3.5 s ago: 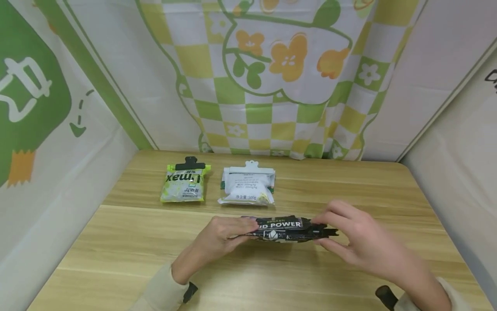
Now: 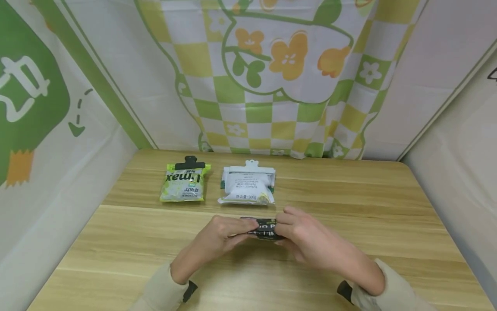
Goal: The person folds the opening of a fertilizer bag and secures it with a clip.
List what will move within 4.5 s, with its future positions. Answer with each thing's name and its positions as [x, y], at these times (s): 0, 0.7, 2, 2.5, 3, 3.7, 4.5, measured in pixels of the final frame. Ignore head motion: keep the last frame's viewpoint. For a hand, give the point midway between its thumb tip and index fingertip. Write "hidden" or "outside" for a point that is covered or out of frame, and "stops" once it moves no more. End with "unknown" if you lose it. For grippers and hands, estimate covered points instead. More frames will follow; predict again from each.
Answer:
black and white fertilizer bag: [268, 228] [267, 228] [277, 228] [276, 227] [277, 229] [300, 226] [323, 202]
black bag clip: [276, 238] [278, 238] [280, 236] [280, 235] [281, 224] [307, 201] [329, 174]
left hand: [249, 231] [248, 231] [248, 230] [251, 229] [253, 224] [277, 209] [297, 178]
right hand: [270, 239] [269, 238] [283, 229] [280, 234] [281, 233] [314, 237] [326, 207]

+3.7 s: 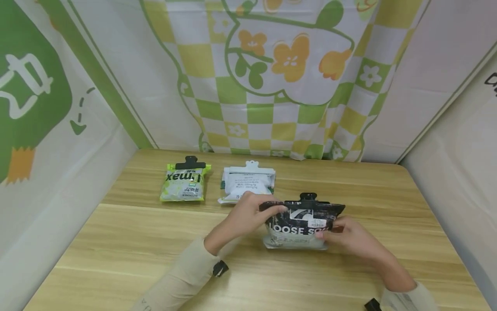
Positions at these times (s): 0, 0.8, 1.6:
black and white fertilizer bag: [300, 226] [323, 203] [326, 194]
black bag clip: [308, 201] [329, 175] [327, 174]
left hand: [278, 209] [297, 179] [302, 178]
right hand: [313, 237] [326, 208] [329, 197]

